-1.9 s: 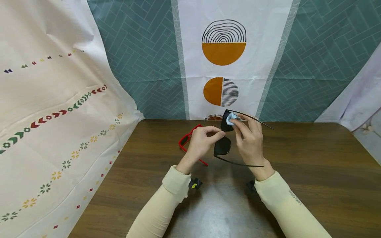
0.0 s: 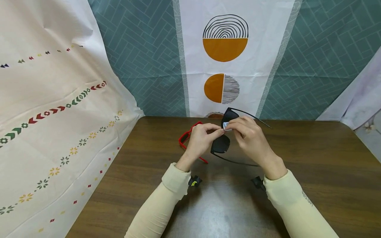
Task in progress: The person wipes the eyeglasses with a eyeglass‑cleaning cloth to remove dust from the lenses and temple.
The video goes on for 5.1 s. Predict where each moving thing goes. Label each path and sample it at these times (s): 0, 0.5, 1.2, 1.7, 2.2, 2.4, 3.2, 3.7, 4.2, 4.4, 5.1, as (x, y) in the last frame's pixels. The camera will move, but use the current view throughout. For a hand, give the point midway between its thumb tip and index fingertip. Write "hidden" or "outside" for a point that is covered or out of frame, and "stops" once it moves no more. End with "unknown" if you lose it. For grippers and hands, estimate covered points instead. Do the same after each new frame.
light blue cleaning cloth: (226, 126) (241, 113) (229, 121) (234, 125) (236, 117) (235, 117) (233, 124) (242, 116) (229, 123) (226, 126) (235, 127)
right hand: (229, 128) (243, 114) (230, 125) (238, 125) (237, 121) (237, 121) (235, 126) (244, 117) (230, 126) (230, 128) (239, 129)

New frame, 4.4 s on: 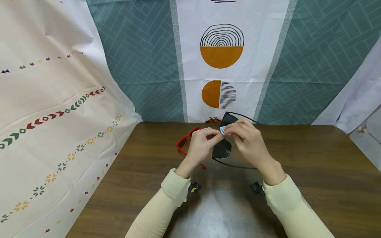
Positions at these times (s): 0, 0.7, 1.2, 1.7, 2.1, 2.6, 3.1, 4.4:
black sunglasses: (225, 137) (224, 135) (224, 134) (223, 132) (220, 130) (216, 127) stops
light blue cleaning cloth: (223, 130) (232, 131) (237, 122) (242, 118) (239, 125) (216, 134) stops
left hand: (222, 136) (222, 134) (222, 134) (221, 132) (218, 128) (214, 126) stops
right hand: (227, 132) (237, 132) (241, 124) (247, 119) (241, 122) (219, 137) (214, 140) (217, 140)

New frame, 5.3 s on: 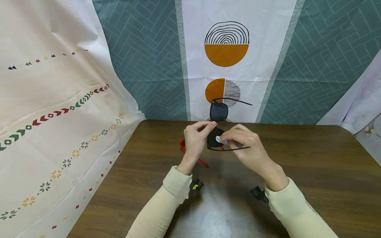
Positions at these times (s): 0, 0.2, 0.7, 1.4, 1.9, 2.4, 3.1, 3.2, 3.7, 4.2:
light blue cleaning cloth: (220, 139) (218, 134) (219, 133) (217, 141) (218, 133) (212, 139) (213, 144) (214, 144) (222, 133) (234, 133)
right hand: (224, 141) (221, 138) (223, 137) (219, 144) (222, 137) (215, 142) (215, 150) (216, 149) (225, 135) (235, 130)

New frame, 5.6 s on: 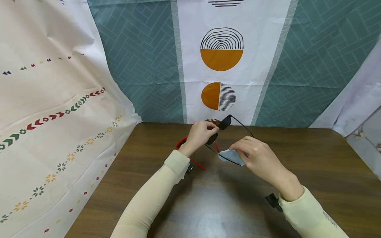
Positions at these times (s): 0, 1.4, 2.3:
black sunglasses: (219, 130) (236, 136) (238, 140)
light blue cleaning cloth: (232, 157) (207, 211) (210, 211)
left hand: (217, 129) (235, 136) (237, 139)
right hand: (233, 151) (210, 195) (218, 200)

